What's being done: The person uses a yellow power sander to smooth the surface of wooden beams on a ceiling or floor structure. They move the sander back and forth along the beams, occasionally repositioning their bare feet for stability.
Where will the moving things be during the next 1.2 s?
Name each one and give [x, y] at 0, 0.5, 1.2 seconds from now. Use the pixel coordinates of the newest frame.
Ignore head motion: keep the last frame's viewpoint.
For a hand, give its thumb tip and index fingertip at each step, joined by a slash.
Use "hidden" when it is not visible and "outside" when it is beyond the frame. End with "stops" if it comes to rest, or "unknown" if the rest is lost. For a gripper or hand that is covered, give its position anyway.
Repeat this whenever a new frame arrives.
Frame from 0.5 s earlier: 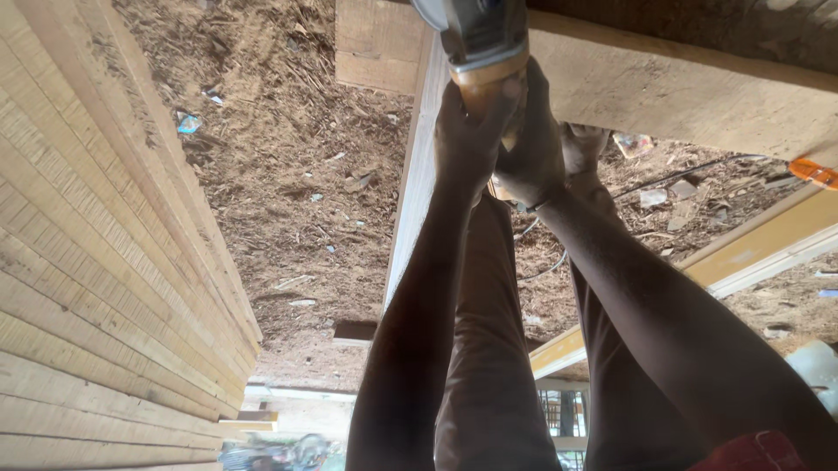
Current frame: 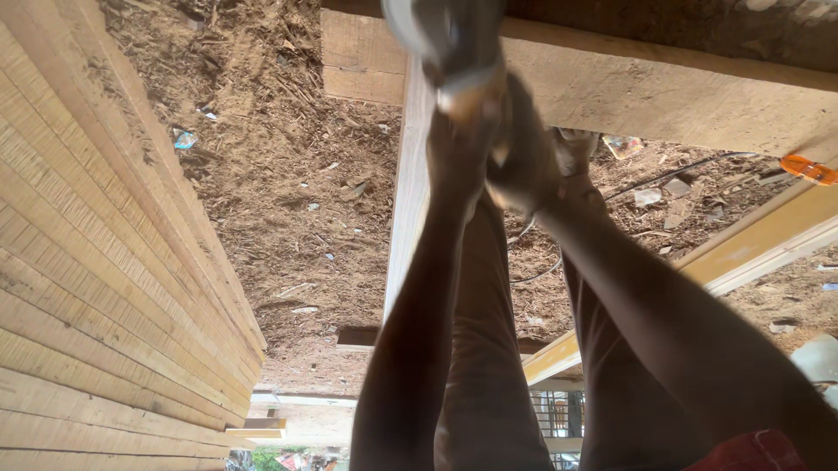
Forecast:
yellow power sander: [467, 79] [480, 84] [496, 41]
left hand: [492, 109]/[474, 102] [505, 110]/[487, 102] [523, 69]/[499, 68]
right hand: [462, 142]/[498, 65] [472, 144]/[508, 67] [484, 112]/[540, 30]

